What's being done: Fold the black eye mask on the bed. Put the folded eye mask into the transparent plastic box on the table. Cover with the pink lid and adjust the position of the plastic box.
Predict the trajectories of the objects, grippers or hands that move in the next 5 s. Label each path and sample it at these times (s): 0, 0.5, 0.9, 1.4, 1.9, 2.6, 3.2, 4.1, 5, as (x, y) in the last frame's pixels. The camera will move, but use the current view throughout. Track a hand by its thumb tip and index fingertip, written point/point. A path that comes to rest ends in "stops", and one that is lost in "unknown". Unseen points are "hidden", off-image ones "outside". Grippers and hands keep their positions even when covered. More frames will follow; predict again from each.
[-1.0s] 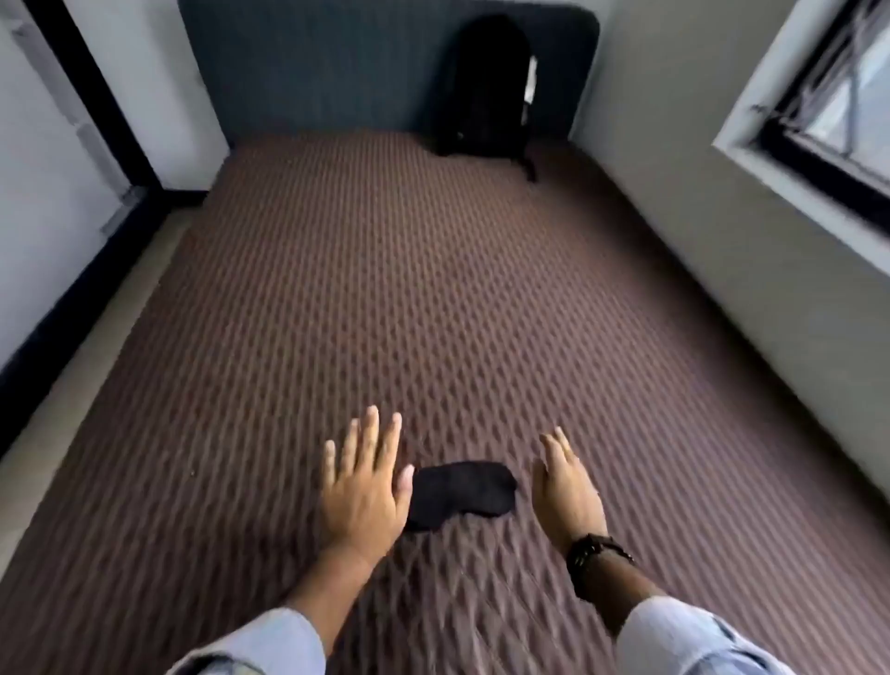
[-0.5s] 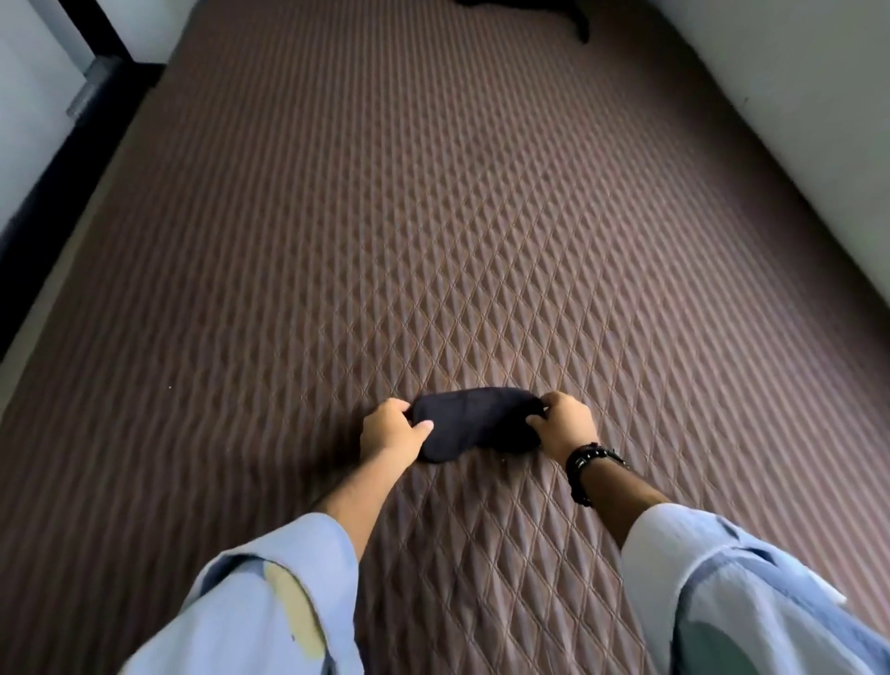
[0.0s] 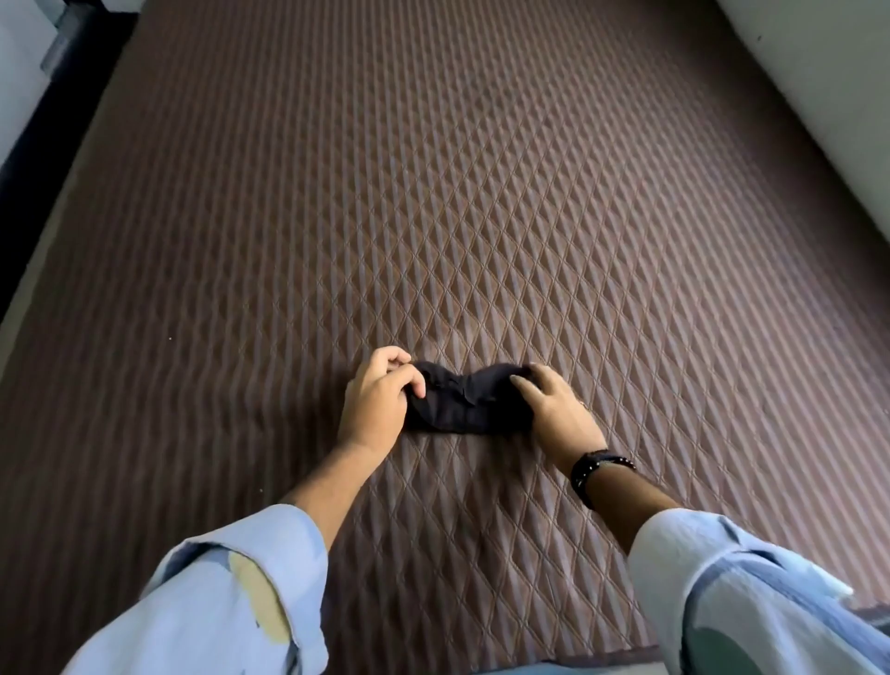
black eye mask: (469, 402) (490, 394) (506, 401) (535, 401) outside hidden hidden hidden hidden
left hand: (386, 398)/(410, 399) (429, 399)/(453, 402) (488, 410)/(485, 360) (527, 404)/(508, 418) outside unknown
right hand: (527, 403)/(521, 373) (469, 447)/(475, 399) (558, 426)/(554, 416) (557, 418)/(555, 415) unknown

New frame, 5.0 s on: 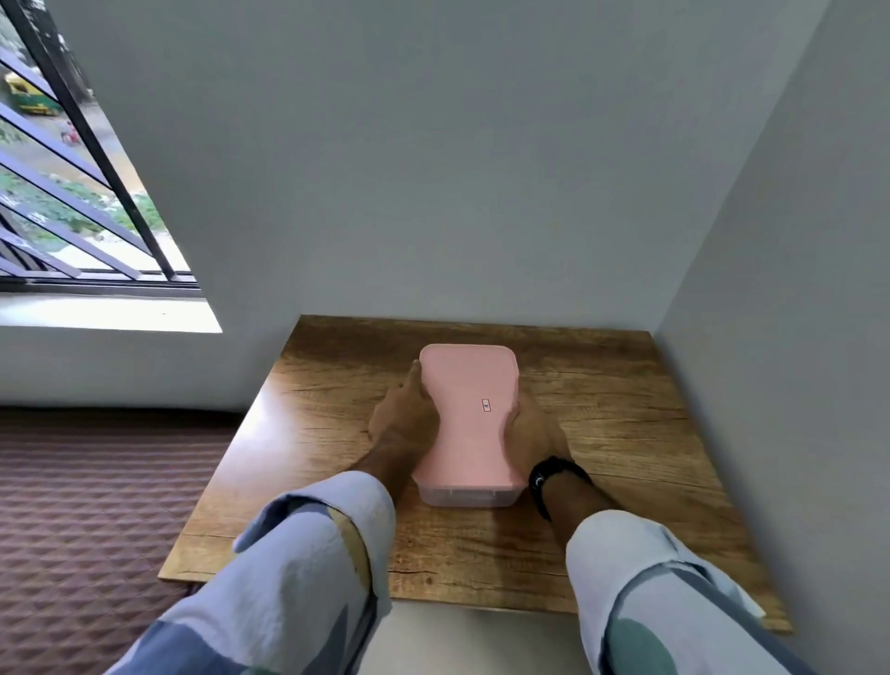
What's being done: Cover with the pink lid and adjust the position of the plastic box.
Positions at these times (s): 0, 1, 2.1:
left hand: (423, 384)/(415, 352) (442, 363)/(426, 336) (438, 362)/(429, 340)
right hand: (521, 406)/(521, 381) (507, 374)/(516, 346) (510, 348)/(508, 361)

